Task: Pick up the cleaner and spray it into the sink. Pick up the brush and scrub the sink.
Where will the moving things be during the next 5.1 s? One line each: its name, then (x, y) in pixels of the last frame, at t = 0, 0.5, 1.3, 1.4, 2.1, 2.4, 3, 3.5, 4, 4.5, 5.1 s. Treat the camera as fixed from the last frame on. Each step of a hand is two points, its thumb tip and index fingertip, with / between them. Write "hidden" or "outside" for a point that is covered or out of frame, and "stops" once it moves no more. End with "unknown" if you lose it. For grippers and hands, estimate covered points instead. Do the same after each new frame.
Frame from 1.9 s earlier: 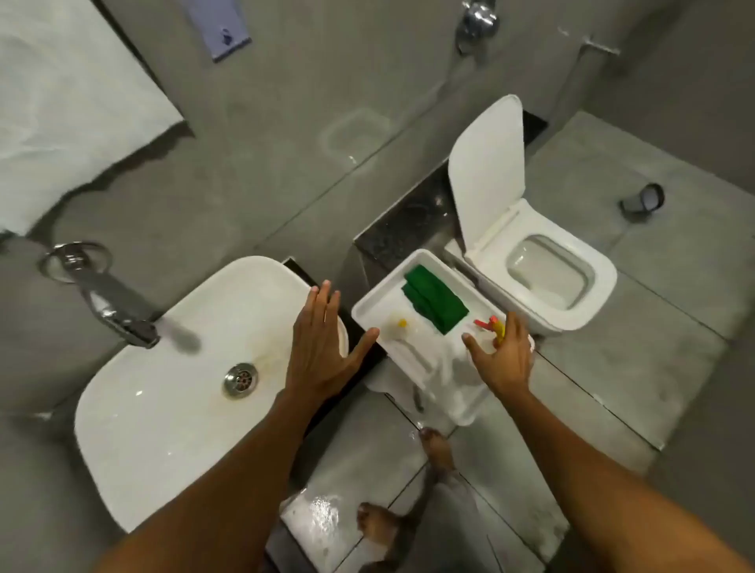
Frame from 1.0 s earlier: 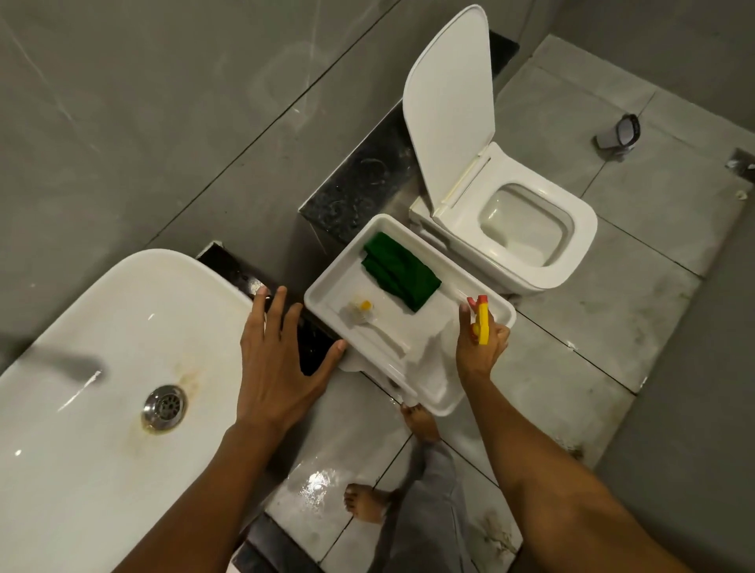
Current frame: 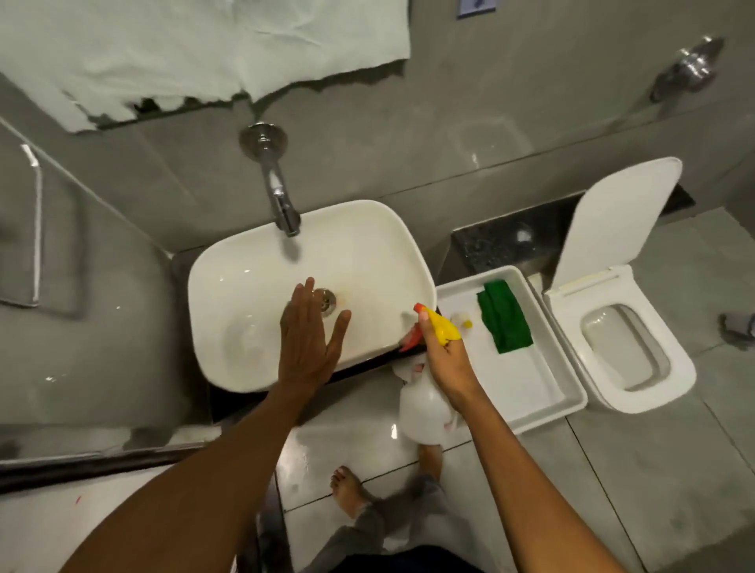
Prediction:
spray bottle with yellow and red trigger: (428, 380) (353, 428) (377, 411) (383, 418) (356, 421) (391, 410) (502, 377) (542, 366) (540, 381) stops
white scrub brush with yellow tip: (464, 327) (464, 327) (464, 327) (464, 327) (464, 327) (464, 327) (464, 327) (464, 327) (464, 327) (465, 340) (495, 285)
left hand: (342, 315)/(319, 291) (243, 318)/(227, 312) (244, 319)/(232, 316) (244, 319)/(232, 315) (245, 318)/(232, 317) (257, 320)/(241, 317) (465, 303)/(437, 276) (462, 305)/(444, 283) (461, 305)/(443, 283) (464, 306)/(442, 284) (434, 302)/(412, 273)
right hand: (424, 311)/(406, 320) (326, 355)/(321, 354) (385, 334)/(380, 335) (386, 338)/(379, 338) (344, 349)/(346, 341) (386, 337)/(378, 336) (505, 330)/(500, 331) (544, 332)/(543, 341) (504, 361)/(520, 382) (467, 357)/(474, 354) (497, 306)/(489, 309)

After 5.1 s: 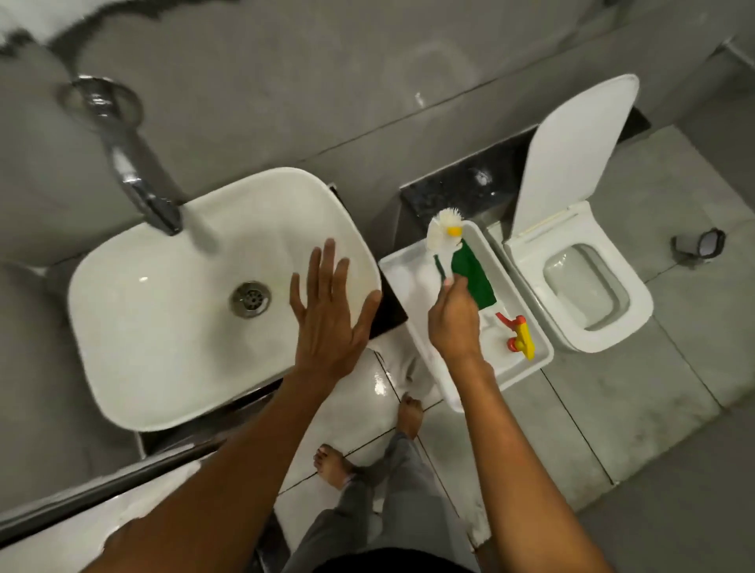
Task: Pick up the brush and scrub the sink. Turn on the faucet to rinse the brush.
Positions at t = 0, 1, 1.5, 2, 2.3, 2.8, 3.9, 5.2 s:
white scrub brush with yellow tip: (446, 254) (291, 282) (251, 283) (198, 328) (194, 328) (296, 285) (292, 292) (237, 281)
left hand: (374, 290)/(346, 256) (123, 344)/(100, 335) (124, 344)/(102, 335) (119, 345)/(102, 334) (122, 344)/(103, 335) (122, 343)/(105, 335) (135, 343)/(108, 335) (177, 209)/(156, 229)
right hand: (449, 279)/(443, 282) (292, 305)/(306, 305) (253, 312)/(265, 317) (209, 325)/(232, 330) (202, 336)/(223, 335) (301, 301)/(318, 296) (304, 302)/(312, 294) (247, 297)/(266, 314)

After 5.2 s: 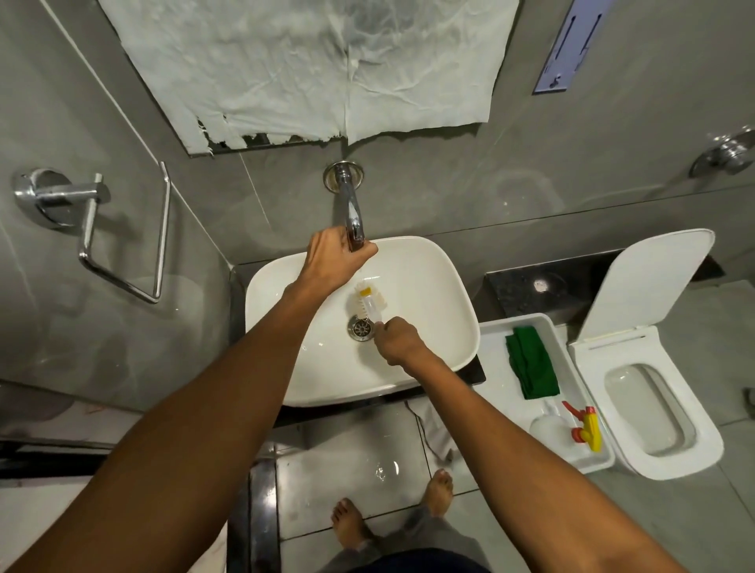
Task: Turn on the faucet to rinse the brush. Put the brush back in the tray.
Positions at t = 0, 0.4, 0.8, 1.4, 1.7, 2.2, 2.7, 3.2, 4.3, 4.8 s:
white scrub brush with yellow tip: (370, 308) (368, 315) (368, 314) (372, 310) (374, 315) (368, 316) (376, 314) (381, 320) (501, 362) (486, 362)
left hand: (368, 247)/(351, 257) (364, 249)/(353, 255) (367, 243)/(361, 252) (370, 243)/(369, 250) (370, 244)/(369, 250) (368, 239)/(353, 254) (370, 237)/(346, 252) (370, 241)/(348, 260) (494, 325)/(479, 301) (492, 326)/(482, 307)
right hand: (379, 321)/(384, 340) (375, 330)/(383, 336) (375, 330)/(363, 335) (382, 325)/(379, 339) (382, 328)/(368, 334) (378, 333)/(376, 353) (384, 330)/(390, 339) (394, 336)/(396, 347) (511, 371)/(503, 379) (495, 369)/(492, 372)

